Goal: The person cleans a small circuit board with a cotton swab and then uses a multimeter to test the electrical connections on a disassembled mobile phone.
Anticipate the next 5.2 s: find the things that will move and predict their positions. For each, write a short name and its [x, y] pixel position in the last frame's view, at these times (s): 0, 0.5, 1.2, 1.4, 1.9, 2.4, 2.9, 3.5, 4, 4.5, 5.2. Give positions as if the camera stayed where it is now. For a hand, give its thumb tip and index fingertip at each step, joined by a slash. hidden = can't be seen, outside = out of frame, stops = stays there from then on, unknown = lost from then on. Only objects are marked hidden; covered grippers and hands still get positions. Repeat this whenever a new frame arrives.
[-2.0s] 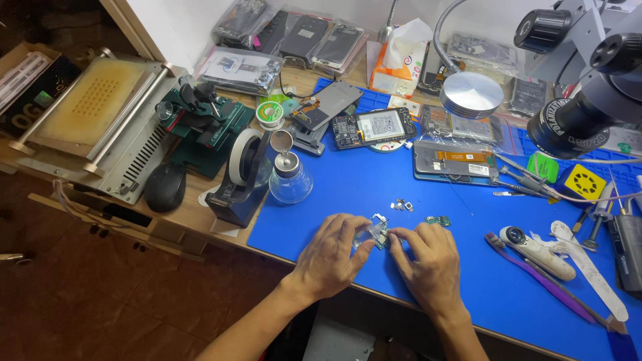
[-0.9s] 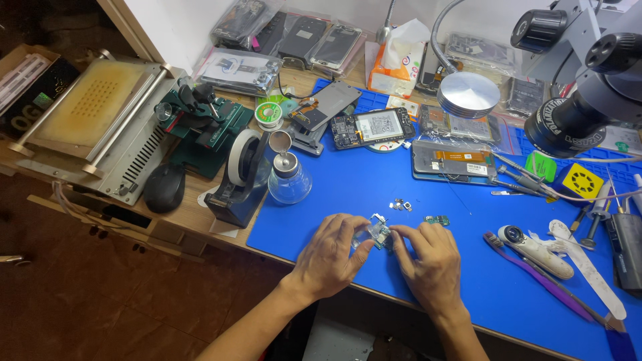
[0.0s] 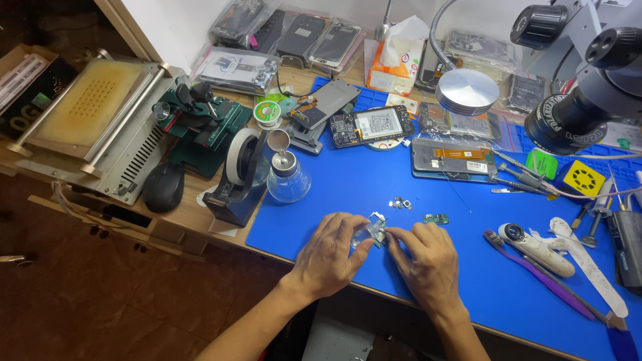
small clear plastic bottle: [362, 234] [361, 233] [357, 224] [359, 224] [361, 226] [363, 226] [363, 226] [354, 223] [358, 229] stops
left hand: [372, 243]/[366, 224] [371, 243]/[366, 224] [365, 232]/[366, 212] [363, 232]/[368, 213] [362, 232]/[369, 215] [361, 233]/[372, 219] [360, 233]/[372, 218] [364, 232]/[361, 211] [360, 236]/[360, 223] stops
right hand: [389, 234]/[390, 230] [387, 236]/[388, 232] [405, 230]/[404, 221] [404, 231]/[403, 222] [402, 232]/[401, 222] [400, 234]/[399, 225] [400, 233]/[399, 224] [402, 231]/[400, 223] [394, 232]/[395, 225] stops

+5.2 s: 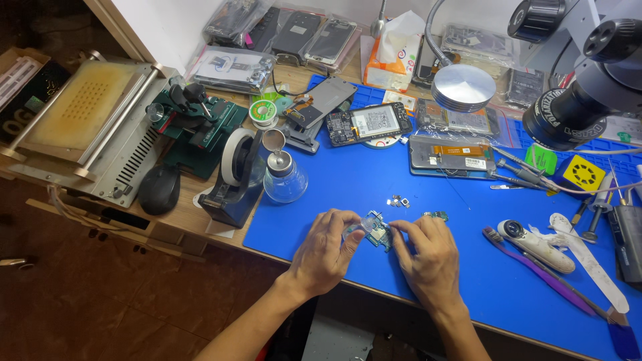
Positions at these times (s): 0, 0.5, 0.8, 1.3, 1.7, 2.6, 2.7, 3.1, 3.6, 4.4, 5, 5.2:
small clear plastic bottle: [358, 229] [357, 228] [357, 228] [357, 228] [358, 228] [358, 228] [358, 229] [357, 228] [358, 229] [356, 227] [351, 214] [350, 201]
white cotton swab: [384, 226] [383, 226] [388, 226] [386, 228] [387, 227] [381, 229] [383, 228] [382, 227] [382, 227] [381, 226] [407, 208] [407, 207]
left hand: [360, 234]/[358, 222] [360, 234]/[358, 222] [361, 234]/[358, 222] [361, 235]/[359, 222] [362, 235]/[359, 223] [361, 235]/[359, 223] [361, 235]/[359, 223] [361, 234]/[359, 223] [361, 235]/[359, 222] [362, 235]/[357, 222] [351, 222]/[352, 205] [346, 208]/[344, 193]
right hand: [393, 230]/[394, 225] [390, 232]/[392, 228] [396, 231]/[397, 226] [394, 233]/[395, 229] [397, 232]/[398, 228] [386, 235]/[388, 231] [390, 233]/[391, 229] [389, 232]/[391, 229] [390, 233]/[391, 229] [390, 233]/[391, 228] [414, 228]/[403, 215] [391, 232]/[399, 214]

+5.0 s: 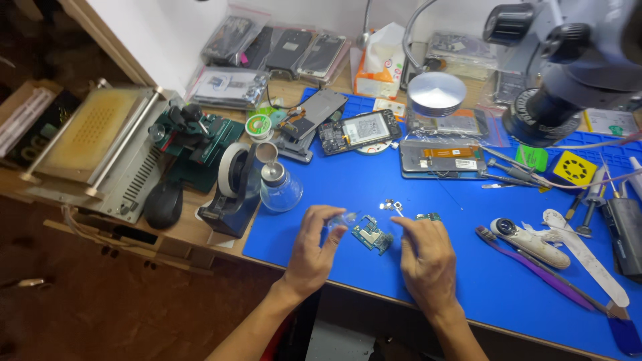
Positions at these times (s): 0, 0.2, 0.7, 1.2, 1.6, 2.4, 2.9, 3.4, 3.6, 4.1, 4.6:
small green circuit board: [372, 236] [372, 236] [378, 236] [399, 230] [391, 231] [382, 237] [387, 242] [385, 241] [386, 242] [390, 244] [392, 246]
small clear plastic bottle: [343, 221] [342, 208] [347, 201] [351, 207] stops
white cotton swab: [398, 213] [399, 212] [392, 219] [417, 216] [417, 216] [414, 237] [400, 244] stops
left hand: [342, 228]/[344, 212] [338, 215]/[337, 201] [351, 209]/[343, 192] [370, 232]/[361, 207] [372, 224]/[387, 202] [366, 217]/[394, 212] [373, 221]/[402, 219] [372, 218]/[401, 219] [373, 219]/[403, 220] [377, 221]/[404, 223] [380, 224]/[409, 226]
right hand: [406, 232]/[394, 220] [384, 236]/[391, 219] [369, 246]/[389, 233] [390, 242]/[410, 228] [395, 248]/[407, 230] [428, 246]/[421, 238] [412, 250]/[412, 244] stops

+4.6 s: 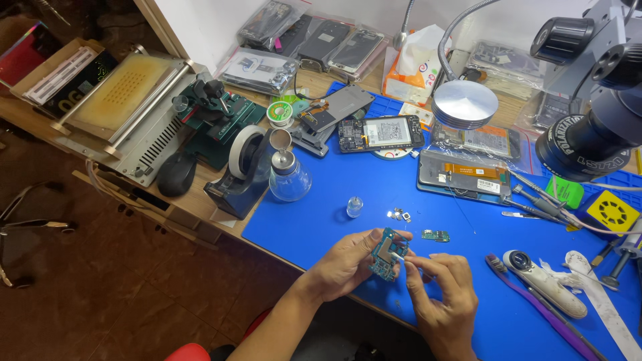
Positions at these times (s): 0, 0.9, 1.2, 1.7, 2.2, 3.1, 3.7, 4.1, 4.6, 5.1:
small green circuit board: [389, 255] [388, 253] [387, 254] [385, 253] [386, 254] [388, 262] [385, 261] [386, 262] [386, 266] [387, 268]
white cotton swab: [399, 258] [386, 262] [393, 257] [389, 264] [389, 258] [395, 254] [396, 252] [392, 258] [401, 253] [402, 251]
left hand: [380, 230]/[411, 238] [379, 228]/[410, 239] [379, 227]/[410, 238] [377, 225]/[409, 238] [381, 228]/[410, 238] [385, 234]/[414, 250] [386, 234]/[413, 251] [386, 233]/[413, 251] [388, 238]/[410, 260] [390, 240]/[399, 270]
right hand: [409, 266]/[411, 260] [395, 271]/[394, 264] [400, 266]/[401, 263] [396, 270]/[397, 268] [397, 270]/[397, 262] [401, 266]/[399, 255] [402, 267]/[401, 257] [399, 272]/[398, 263] [406, 264]/[406, 256] [406, 265]/[407, 254]

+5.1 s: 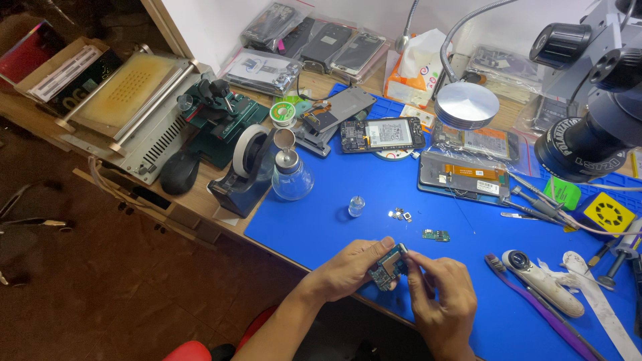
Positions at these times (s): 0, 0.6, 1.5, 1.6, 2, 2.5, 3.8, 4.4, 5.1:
small green circuit board: [389, 268] [383, 253] [382, 250] [383, 250] [382, 249] [385, 249] [392, 245] [394, 244] [401, 259]
white cotton swab: [404, 251] [413, 251] [399, 255] [401, 257] [396, 258] [414, 254] [402, 246] [433, 239] [452, 266]
left hand: [392, 239]/[401, 270] [381, 226]/[411, 240] [375, 223]/[400, 227] [374, 221]/[400, 228] [375, 221]/[401, 230] [373, 225]/[396, 227] [378, 237]/[390, 218] [378, 235]/[389, 213] [389, 253]/[397, 222]
right hand: [408, 264]/[409, 253] [421, 262]/[421, 256] [405, 267]/[407, 262] [408, 267]/[408, 262] [403, 265]/[404, 263] [424, 267]/[427, 258] [413, 263]/[407, 252] [442, 259]/[438, 241] [466, 289]/[461, 269]

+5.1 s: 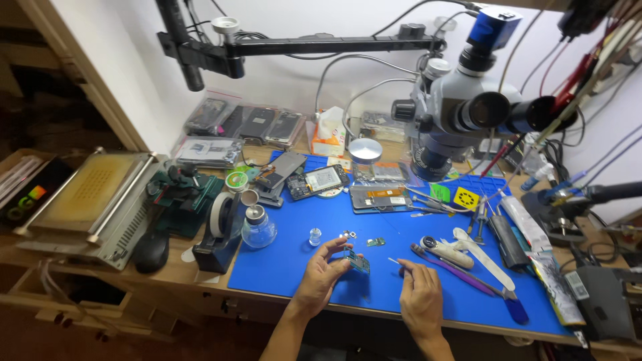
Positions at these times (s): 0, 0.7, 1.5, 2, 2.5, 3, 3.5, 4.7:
white cotton swab: [393, 261] [389, 266] [395, 268] [379, 251] [374, 257] [371, 259] stops
left hand: [349, 261]/[348, 239] [350, 261]/[350, 242] [353, 266]/[355, 248] [349, 259]/[354, 242] [354, 261]/[360, 242] stops
right hand: [406, 273]/[399, 261] [396, 275]/[395, 270] [400, 275]/[401, 272] [384, 257]/[383, 253] [380, 261]/[379, 258] [378, 264]/[376, 260] [377, 268]/[373, 263] [375, 264]/[371, 262]

